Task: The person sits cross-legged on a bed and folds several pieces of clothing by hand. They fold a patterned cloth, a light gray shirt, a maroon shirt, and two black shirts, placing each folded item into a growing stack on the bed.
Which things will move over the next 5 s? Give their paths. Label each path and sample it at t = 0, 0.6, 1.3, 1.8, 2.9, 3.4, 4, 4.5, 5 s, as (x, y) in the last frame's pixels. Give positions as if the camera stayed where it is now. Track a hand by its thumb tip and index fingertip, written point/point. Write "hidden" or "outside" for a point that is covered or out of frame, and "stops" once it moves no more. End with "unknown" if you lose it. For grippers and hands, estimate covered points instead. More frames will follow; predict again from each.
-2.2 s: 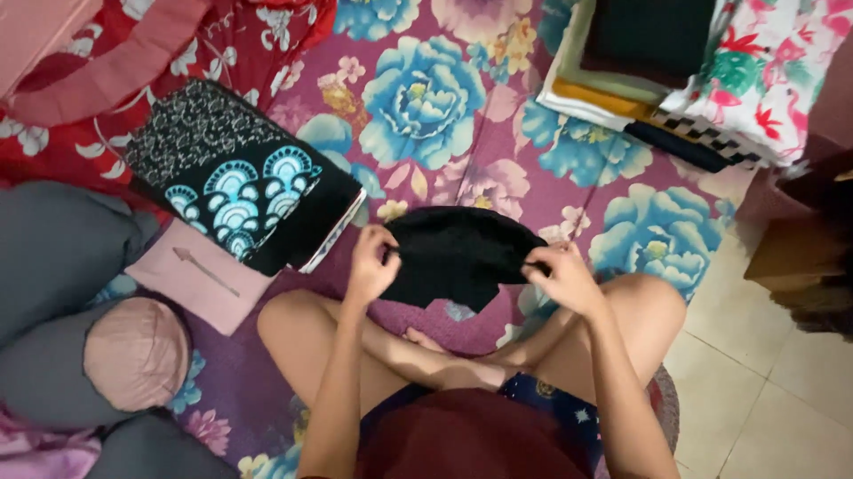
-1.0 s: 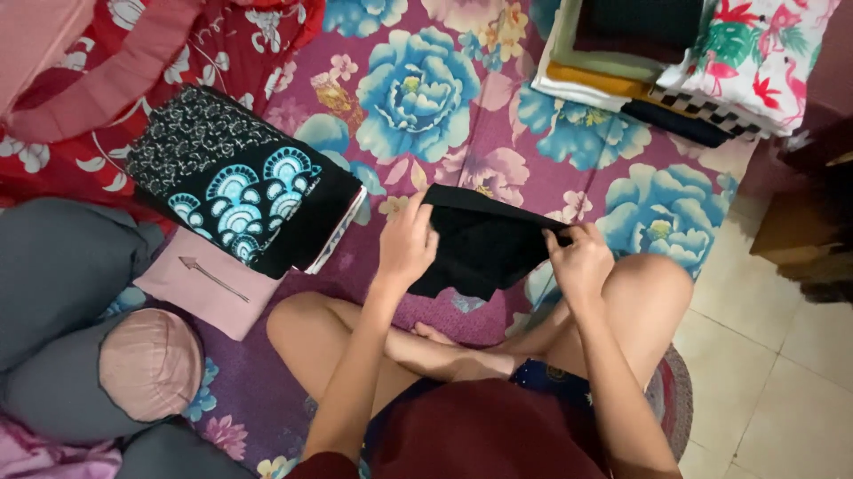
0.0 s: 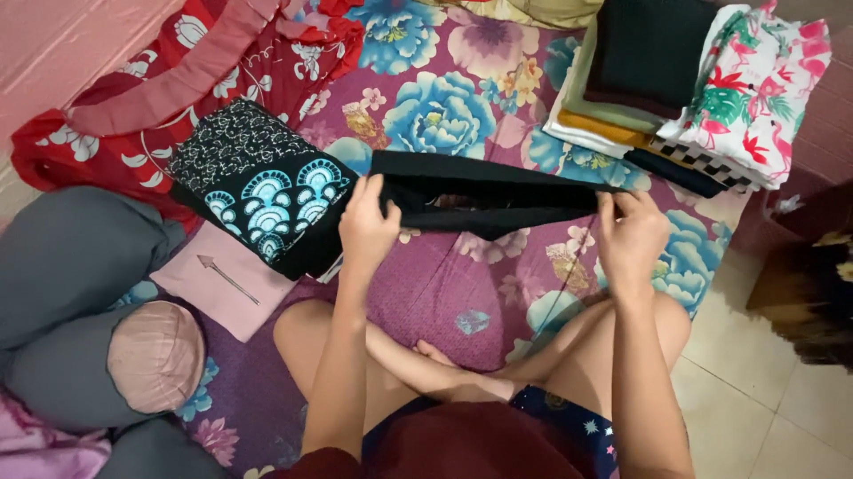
small black garment: (486, 197) (497, 143) (461, 241) (459, 237) (459, 232) (459, 219) (462, 222) (467, 221) (468, 227)
left hand: (392, 207)/(388, 180) (398, 160)/(382, 146) (408, 324)/(395, 317) (454, 299)/(446, 268) (423, 255)/(424, 254) (387, 263)/(387, 253) (381, 242)/(391, 229) (388, 247)/(398, 250) (395, 254)/(402, 242)
right hand: (599, 193)/(602, 211) (629, 176)/(624, 165) (555, 343)/(549, 328) (476, 291)/(485, 260) (492, 273)/(501, 247) (554, 260)/(543, 241) (564, 237)/(576, 227) (559, 245)/(579, 234) (581, 254)/(566, 257)

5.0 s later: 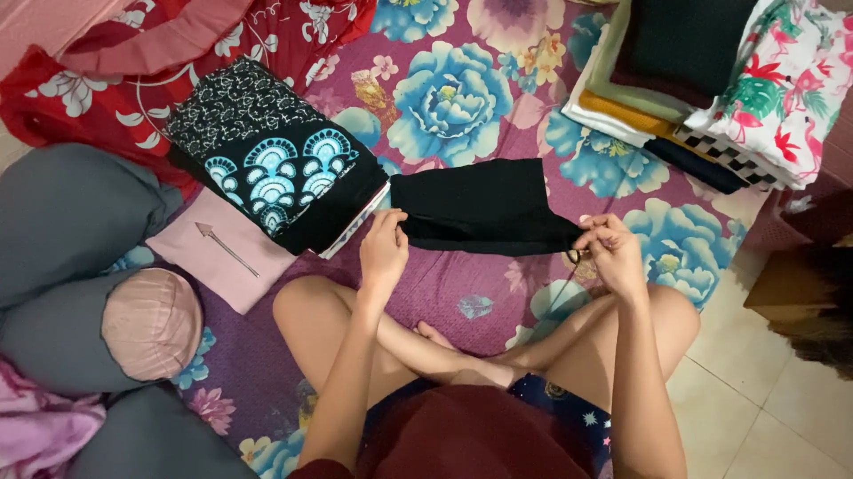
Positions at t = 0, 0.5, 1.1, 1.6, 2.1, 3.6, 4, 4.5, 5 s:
small black garment: (477, 208) (482, 211) (499, 228) (493, 237) (518, 205) (504, 235) (491, 218) (524, 207) (522, 224)
left hand: (400, 231)/(408, 220) (406, 236)/(419, 212) (386, 207)/(394, 174) (378, 199)/(397, 169) (392, 185)/(391, 185) (390, 182)/(395, 174) (395, 183)/(411, 170) (403, 188)/(390, 157) (374, 203)/(375, 200)
right hand: (591, 243)/(577, 244) (597, 245)/(594, 246) (617, 279)/(634, 283) (584, 278)/(604, 269) (647, 220)/(659, 212) (621, 224)/(628, 223) (627, 246)/(620, 248) (663, 204)/(681, 204) (679, 242)/(686, 223)

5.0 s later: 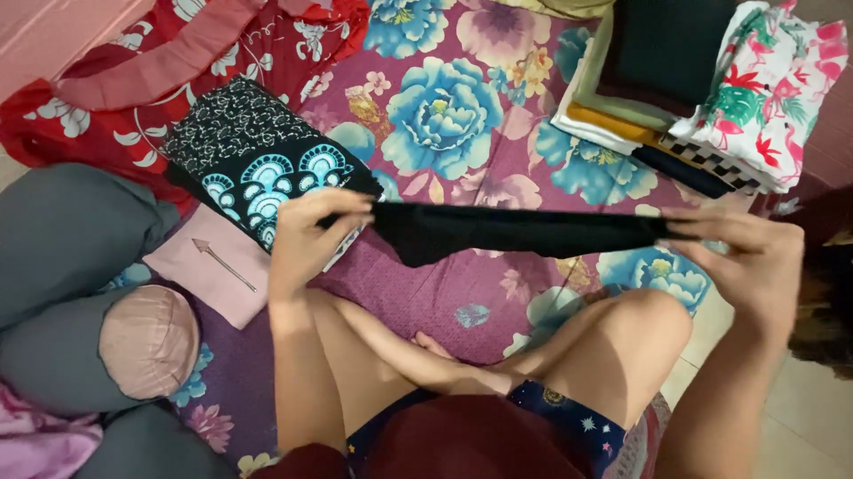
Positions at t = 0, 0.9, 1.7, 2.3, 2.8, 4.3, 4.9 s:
small black garment: (513, 232) (475, 217) (476, 237) (477, 234) (473, 239) (476, 221) (475, 272)
left hand: (369, 215)/(370, 212) (402, 166)/(400, 165) (399, 263)/(399, 257) (463, 232)/(461, 202) (467, 242)/(459, 208) (441, 236)/(425, 229) (445, 281)/(450, 267)
right hand: (665, 245)/(672, 227) (578, 182)/(582, 174) (546, 284)/(543, 278) (503, 225)/(519, 201) (489, 228)/(506, 203) (507, 237)/(522, 225) (507, 280)/(516, 277)

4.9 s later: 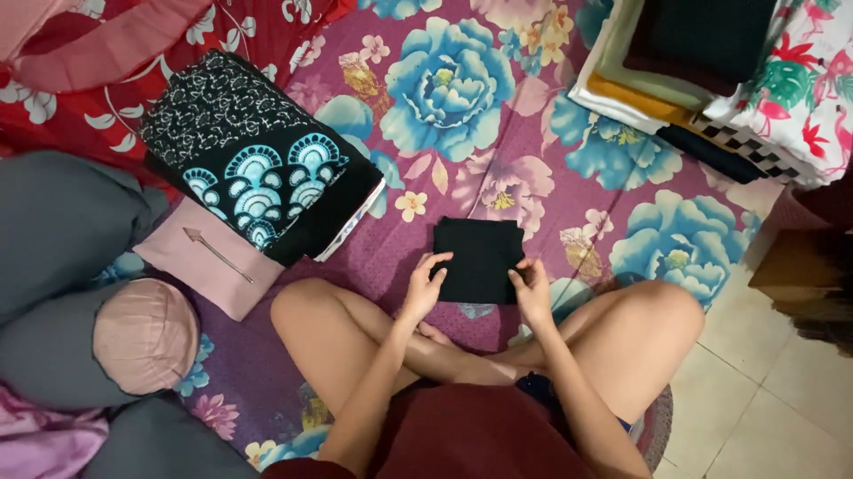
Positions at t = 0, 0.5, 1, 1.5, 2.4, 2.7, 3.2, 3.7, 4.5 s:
small black garment: (477, 261) (477, 260) (470, 258) (470, 254) (474, 266) (506, 262) outside (686, 28) outside
left hand: (445, 270)/(450, 257) (457, 264)/(457, 236) (468, 270)/(469, 237) (468, 265)/(467, 235) (448, 269)/(429, 260) (482, 245)/(459, 225) (674, 19)/outside (643, 33)/(651, 3) (464, 302)/(469, 276)
right hand: (510, 268)/(520, 264) (495, 258)/(500, 235) (467, 262)/(478, 234) (468, 261)/(477, 233) (489, 273)/(512, 271) (528, 262)/(559, 240) (749, 48)/(780, 2) (706, 54)/(722, 23) (466, 308)/(470, 276)

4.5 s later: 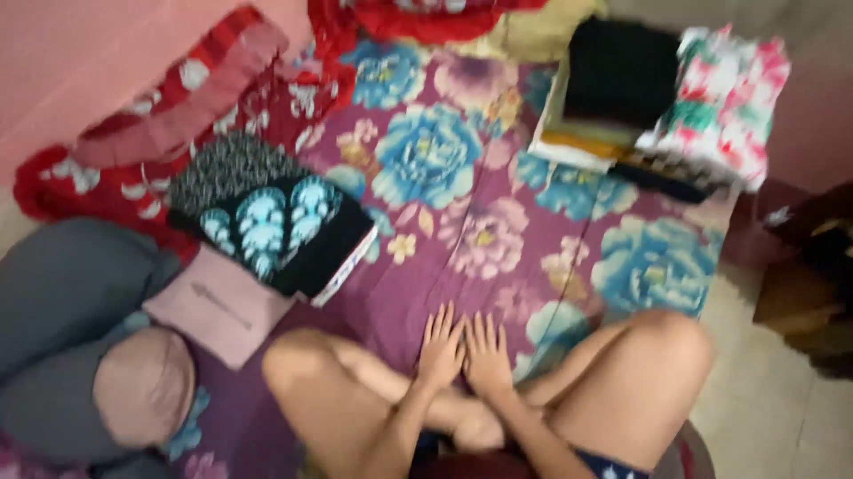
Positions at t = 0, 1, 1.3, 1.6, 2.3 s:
left hand: (463, 344)/(465, 317) (470, 342)/(468, 335) (481, 343)/(482, 318) (484, 344)/(485, 321) (619, 275)/(609, 238)
right hand: (466, 353)/(466, 319) (472, 339)/(469, 338) (487, 330)/(483, 313) (494, 342)/(489, 324) (589, 298)/(619, 249)

